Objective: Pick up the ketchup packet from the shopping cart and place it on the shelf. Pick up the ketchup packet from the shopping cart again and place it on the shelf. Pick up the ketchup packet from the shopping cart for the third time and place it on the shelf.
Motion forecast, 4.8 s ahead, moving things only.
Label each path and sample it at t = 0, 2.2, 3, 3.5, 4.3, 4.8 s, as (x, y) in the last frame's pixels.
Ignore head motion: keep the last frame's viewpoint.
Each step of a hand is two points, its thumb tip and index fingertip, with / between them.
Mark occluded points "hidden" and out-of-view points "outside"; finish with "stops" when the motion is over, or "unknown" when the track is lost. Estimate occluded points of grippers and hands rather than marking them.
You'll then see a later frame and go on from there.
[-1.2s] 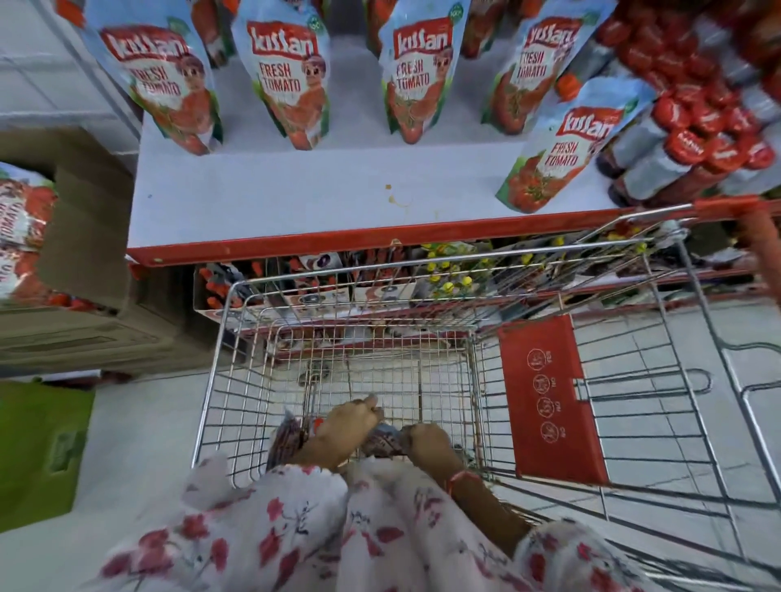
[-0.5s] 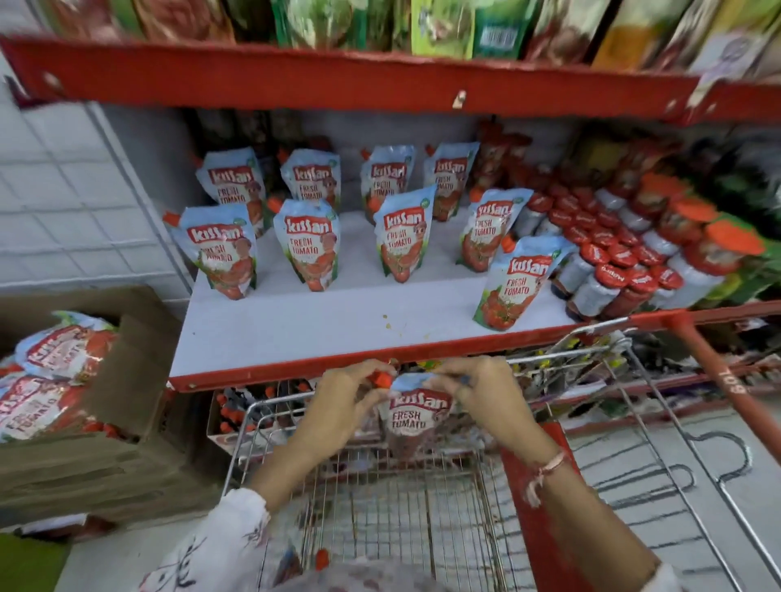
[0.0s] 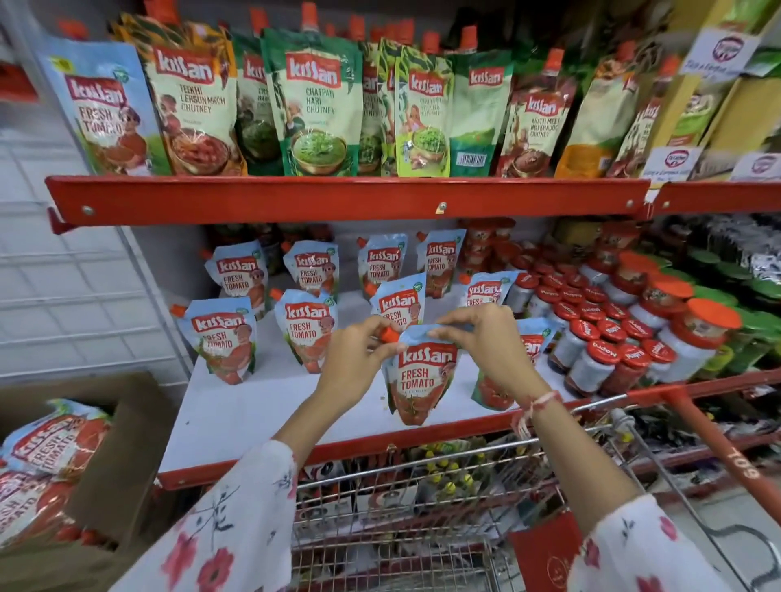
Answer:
Kissan tomato ketchup pouch: hidden outside (306, 558) (313, 404) (311, 396) (311, 396)
left hand: (403, 345)/(397, 333) outside (276, 540)/(276, 516) (285, 375)/(282, 362) (272, 391)/(260, 363) outside
right hand: (432, 328)/(436, 324) outside (350, 513)/(341, 510) (349, 347)/(347, 346) (348, 370)/(359, 344) outside/(271, 588)

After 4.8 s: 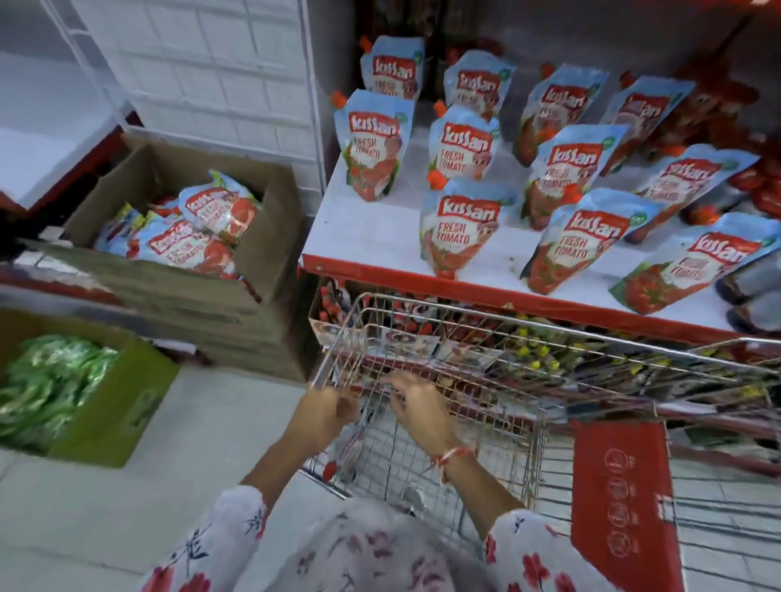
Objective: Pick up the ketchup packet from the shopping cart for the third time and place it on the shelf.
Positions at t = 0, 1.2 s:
Kissan tomato ketchup pouch: (348, 449) (345, 282)
left hand: (352, 414)/(353, 410) (327, 255)/(328, 235)
right hand: (397, 390)/(380, 373) (401, 259)/(400, 254)

